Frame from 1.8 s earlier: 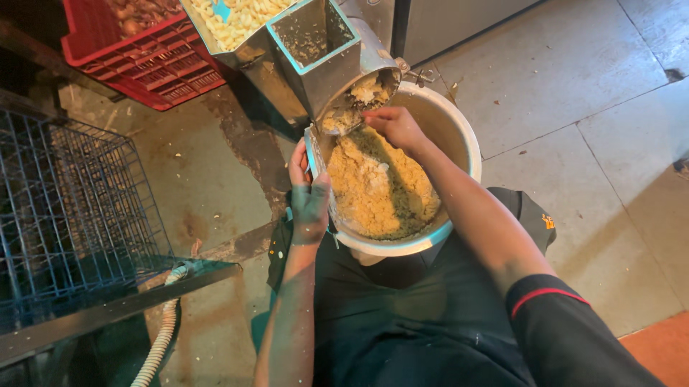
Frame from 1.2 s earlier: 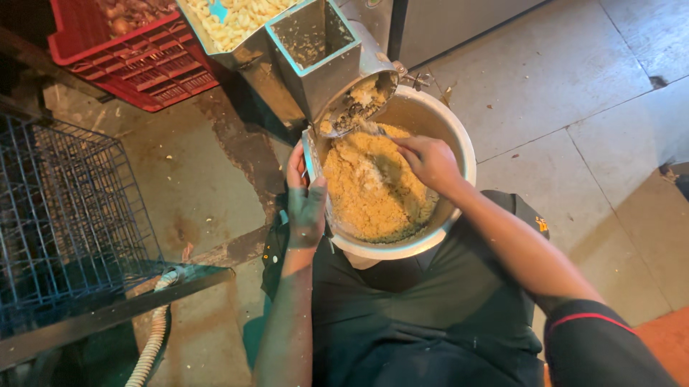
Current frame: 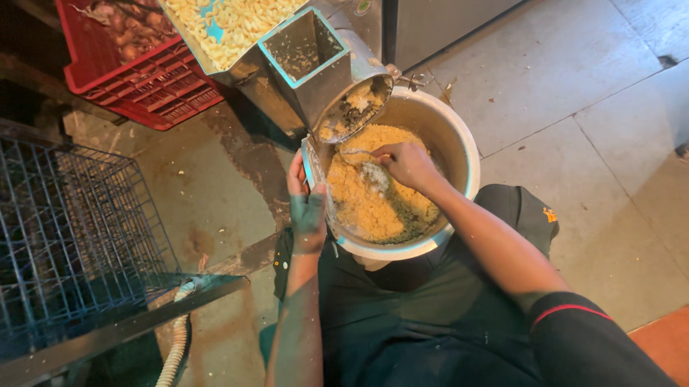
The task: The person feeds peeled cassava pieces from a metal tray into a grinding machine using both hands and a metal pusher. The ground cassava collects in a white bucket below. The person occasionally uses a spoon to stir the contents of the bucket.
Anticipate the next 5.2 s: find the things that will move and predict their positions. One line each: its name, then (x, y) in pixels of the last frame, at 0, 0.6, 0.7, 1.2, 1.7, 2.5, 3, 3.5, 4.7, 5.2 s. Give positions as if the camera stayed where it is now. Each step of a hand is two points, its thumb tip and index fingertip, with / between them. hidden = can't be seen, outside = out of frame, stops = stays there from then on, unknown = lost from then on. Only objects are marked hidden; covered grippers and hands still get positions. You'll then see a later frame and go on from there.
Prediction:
metal fork: (365, 153) (366, 138) (378, 153) (382, 122) (390, 124) (384, 110) (362, 97) (377, 181) (352, 146) (358, 137)
round hinged metal grinder lid: (318, 181) (318, 183) (318, 182) (307, 184) (303, 182) (300, 184) (298, 183) (304, 185) (309, 188) (302, 189)
left hand: (321, 185)/(304, 151) (322, 187)/(305, 152) (321, 189)/(304, 154) (310, 190)/(292, 155) (308, 189)/(289, 152) (307, 191)/(289, 157) (305, 193)/(286, 157) (314, 195)/(296, 161) (313, 193)/(296, 159) (307, 196)/(289, 162)
right hand: (382, 157)/(378, 152) (387, 145)/(382, 144) (399, 155)/(394, 153) (403, 149)/(393, 131) (406, 149)/(399, 134) (397, 136)/(389, 120) (367, 117)/(361, 104) (389, 185)/(383, 178) (365, 162)/(359, 150) (365, 151)/(363, 142)

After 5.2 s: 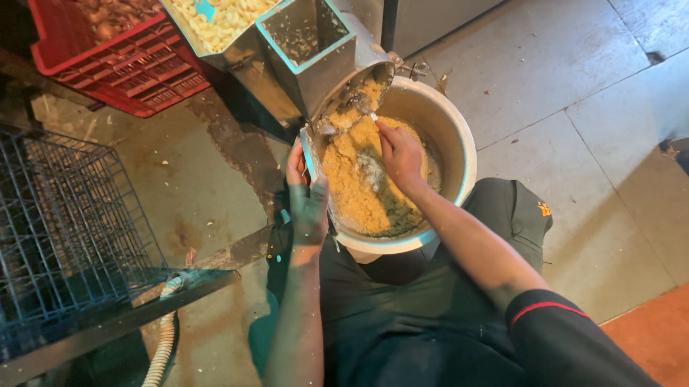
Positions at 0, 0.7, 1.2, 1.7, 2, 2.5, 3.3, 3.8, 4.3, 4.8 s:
metal fork: (372, 116) (379, 138) (360, 124) (386, 157) (360, 118) (371, 120) (372, 105) (383, 152) (339, 131) (367, 106)
right hand: (380, 131)/(377, 121) (394, 139)/(388, 140) (370, 124)/(363, 118) (401, 155)/(393, 154) (373, 141)/(367, 126) (382, 141)/(376, 127) (382, 119)/(374, 113) (403, 155)/(396, 150) (354, 146)/(340, 125) (370, 122)/(365, 111)

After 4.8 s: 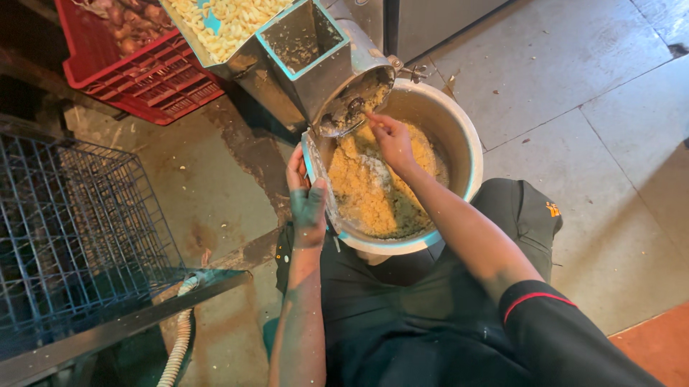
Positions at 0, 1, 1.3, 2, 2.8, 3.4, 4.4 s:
metal fork: (365, 111) (392, 110) (371, 81) (389, 163) (384, 107) (386, 114) (383, 137)
right hand: (369, 126)/(364, 116) (411, 133)/(399, 115) (387, 105)/(373, 83) (412, 169)/(402, 161) (396, 138)/(387, 117) (395, 143)/(390, 121) (400, 148)/(391, 141)

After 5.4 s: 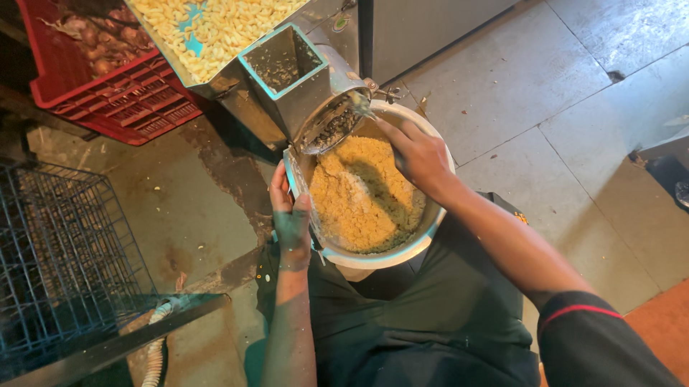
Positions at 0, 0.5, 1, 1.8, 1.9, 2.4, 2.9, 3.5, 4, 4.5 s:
metal fork: (371, 115) (341, 159) (382, 119) (354, 154) (349, 155) (390, 151) (386, 125) (374, 131) (343, 154) (401, 206)
round hinged metal grinder lid: (299, 191) (306, 196) (308, 195) (319, 206) (321, 206) (326, 200) (329, 205) (325, 202) (316, 196) (319, 194)
left hand: (305, 195)/(285, 161) (307, 197)/(287, 160) (311, 194)/(293, 160) (311, 202)/(297, 169) (312, 202)/(298, 169) (315, 201)/(301, 169) (319, 202)/(305, 169) (316, 200)/(301, 168) (315, 197)/(298, 161) (318, 197)/(302, 161)
right hand: (395, 144)/(380, 123) (365, 177)/(362, 169) (397, 151)/(391, 128) (370, 153)/(367, 145) (367, 160)/(360, 152) (401, 177)/(396, 158) (388, 149)/(388, 127) (374, 151)/(375, 135) (361, 153)/(352, 145) (417, 212)/(401, 198)

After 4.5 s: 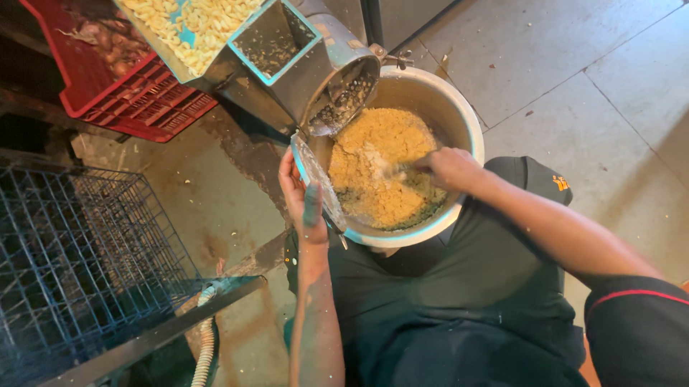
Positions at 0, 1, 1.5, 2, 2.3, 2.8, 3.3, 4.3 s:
metal fork: (407, 168) (377, 99) (353, 120) (391, 148) (374, 107) (345, 107) (390, 180) (344, 158)
round hinged metal grinder lid: (318, 181) (332, 181) (333, 180) (326, 180) (322, 181) (313, 182) (301, 178) (270, 141)
metal latch bolt with wing nut: (399, 60) (399, 60) (399, 60) (399, 60) (399, 60) (399, 60) (399, 60) (320, 64)
left hand: (317, 186)/(292, 150) (319, 182)/(296, 156) (321, 179)/(298, 154) (318, 180)/(292, 152) (318, 180)/(291, 153) (311, 182)/(283, 152) (310, 179)/(277, 148) (302, 129)/(291, 109)
right hand: (425, 170)/(406, 159) (382, 127)/(370, 108) (359, 127)/(349, 119) (399, 144)/(387, 144) (386, 121)/(380, 112) (364, 113)/(356, 106) (423, 189)/(403, 176) (331, 38)/(322, 38)

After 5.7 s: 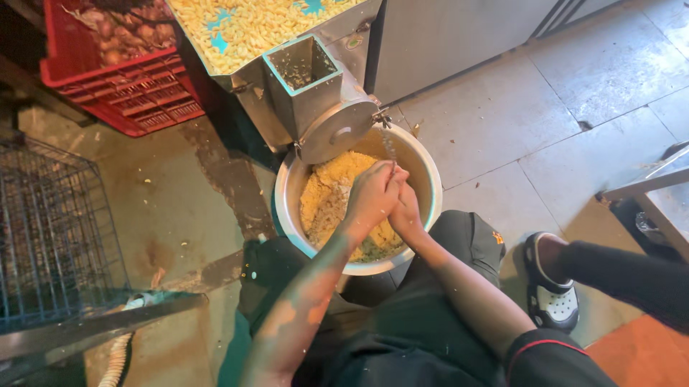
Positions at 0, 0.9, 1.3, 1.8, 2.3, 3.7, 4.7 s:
metal fork: (391, 157) (369, 39) (366, 41) (366, 40) (363, 42) (344, 40) (344, 41)
metal latch bolt with wing nut: (383, 118) (387, 122) (378, 125) (377, 122) (376, 125) (372, 118) (367, 120)
left hand: (397, 173)/(397, 170) (353, 56)/(347, 56) (347, 56)/(341, 57) (350, 57)/(343, 57) (348, 58)/(341, 54) (334, 56)/(325, 55) (327, 60)/(324, 59)
right hand: (385, 183)/(378, 174) (386, 127)/(380, 128) (389, 125)/(383, 127) (387, 124)/(382, 122) (389, 128)/(383, 123) (379, 125)/(375, 125) (377, 113)/(374, 115)

